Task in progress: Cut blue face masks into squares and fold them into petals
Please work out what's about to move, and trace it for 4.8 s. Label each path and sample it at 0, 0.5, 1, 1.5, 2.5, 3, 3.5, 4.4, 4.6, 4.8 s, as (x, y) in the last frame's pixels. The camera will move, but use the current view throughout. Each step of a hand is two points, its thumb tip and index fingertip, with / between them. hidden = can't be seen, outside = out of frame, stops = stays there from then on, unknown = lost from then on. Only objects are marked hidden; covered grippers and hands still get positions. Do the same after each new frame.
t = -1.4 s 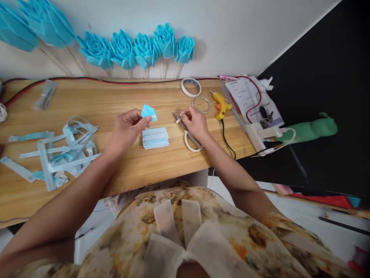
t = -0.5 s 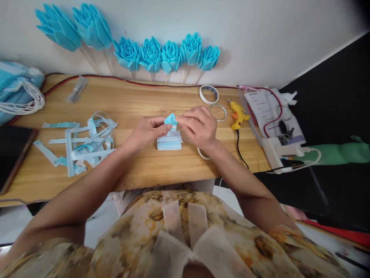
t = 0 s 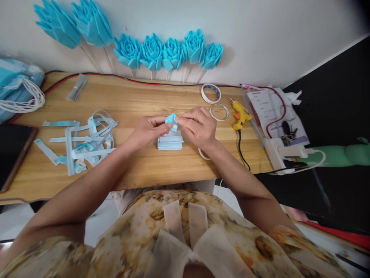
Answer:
right hand: (181, 121)/(173, 122) (182, 119)/(175, 120) (178, 121)/(171, 122) (183, 117)/(176, 108) (178, 122)/(175, 124) (185, 118)/(181, 120) (182, 121)/(177, 121) (183, 118)/(176, 108) (175, 125)/(173, 110) (174, 125)/(172, 110)

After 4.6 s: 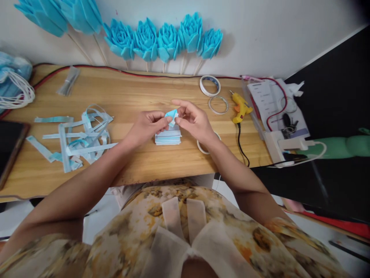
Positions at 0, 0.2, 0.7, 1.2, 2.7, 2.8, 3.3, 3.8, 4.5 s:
folded blue mask petal: (172, 117) (170, 117) (174, 117) (172, 117) (125, 82) (125, 82) (125, 82) (123, 78) (171, 96)
left hand: (175, 119)/(166, 128) (175, 123)/(166, 127) (173, 118)/(168, 124) (173, 117)/(167, 122) (150, 101)/(150, 111) (146, 102)/(148, 102) (145, 100)/(142, 92) (119, 76)/(119, 79) (163, 95)/(161, 84)
right hand: (173, 119)/(170, 103) (172, 119)/(169, 103) (177, 112)/(173, 101) (175, 120)/(174, 116) (196, 110)/(189, 106) (198, 114)/(190, 110) (196, 122)/(188, 119) (188, 125)/(179, 124) (166, 101)/(162, 79)

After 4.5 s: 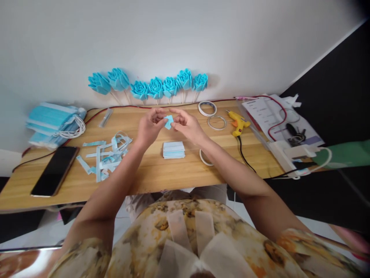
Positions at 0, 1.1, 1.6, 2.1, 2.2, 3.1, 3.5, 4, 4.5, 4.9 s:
folded blue mask petal: (169, 121) (164, 121) (135, 108) stops
blue and white mask square: (173, 148) (173, 148) (173, 148) (173, 148) (173, 148) (173, 148) (178, 134) (173, 131) (173, 123) (178, 122)
left hand: (168, 120)/(166, 113) (159, 118)/(158, 119) (130, 106)/(132, 109) unknown
right hand: (170, 124)/(167, 110) (178, 123)/(174, 113) (181, 145)/(175, 145) (180, 155)/(176, 149) (177, 159)/(175, 152) (179, 150)/(175, 151) (184, 135)/(182, 138) (180, 129)/(181, 134) (175, 121)/(174, 120) (183, 120)/(183, 122)

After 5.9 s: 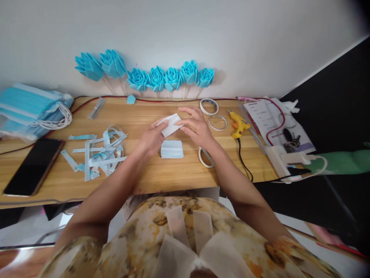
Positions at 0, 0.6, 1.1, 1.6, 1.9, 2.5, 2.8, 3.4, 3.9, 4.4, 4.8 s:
left hand: (171, 120)/(173, 118) (176, 127)/(175, 117) (180, 129)/(176, 117) (174, 127)/(172, 113) (174, 122)/(168, 109) (175, 123)/(171, 132) (171, 118)/(168, 126) (176, 123)/(171, 132) stops
right hand: (180, 126)/(175, 125) (178, 128)/(178, 128) (179, 127)/(181, 129) (180, 127)/(177, 113) (176, 131)/(172, 120) (174, 132)/(172, 116) (180, 127)/(176, 110) (176, 130)/(175, 131) (177, 127)/(178, 127) (178, 125)/(181, 125) (177, 126)/(179, 112)

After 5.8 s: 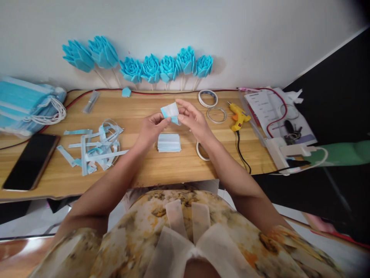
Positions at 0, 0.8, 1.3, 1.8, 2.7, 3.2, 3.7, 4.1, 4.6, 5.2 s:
blue and white mask square: (171, 113) (176, 118) (176, 121) (175, 124) (165, 107) (172, 109) (166, 109) (166, 110) (168, 111) (168, 112)
left hand: (172, 119)/(167, 124) (175, 120)/(170, 130) (175, 123)/(169, 133) (173, 121)/(169, 132) (164, 109)/(165, 118) (170, 113)/(173, 120) (169, 112)/(170, 118) (169, 115)/(169, 115) (170, 117)/(171, 116) (170, 120)/(170, 120)
right hand: (176, 116)/(174, 102) (175, 116)/(174, 111) (175, 116)/(176, 119) (176, 120)/(174, 120) (177, 118)/(178, 113) (175, 119)/(174, 121) (174, 121)/(168, 120) (172, 121)/(169, 124) (173, 120)/(174, 120) (174, 119)/(176, 120)

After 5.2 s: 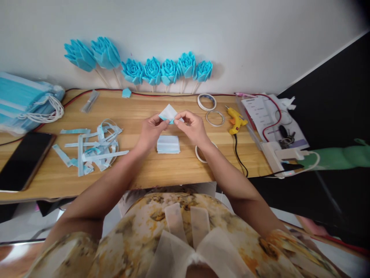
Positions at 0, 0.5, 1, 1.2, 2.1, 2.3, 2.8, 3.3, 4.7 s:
blue and white mask square: (169, 114) (172, 111) (171, 114) (172, 114) (173, 112) (174, 115) (178, 124) (175, 128) (172, 126)
left hand: (170, 121)/(170, 122) (175, 119)/(172, 120) (171, 120)/(169, 125) (171, 120)/(168, 126) (173, 116)/(172, 125) (175, 118)/(172, 126) (179, 124)/(174, 133) (175, 121)/(172, 129) (171, 119)/(171, 125)
right hand: (174, 121)/(176, 122) (175, 117)/(178, 105) (178, 115)/(175, 106) (178, 115)/(176, 106) (174, 119)/(176, 104) (173, 119)/(175, 103) (175, 120)/(177, 120) (178, 122)/(175, 123) (173, 122)/(175, 125)

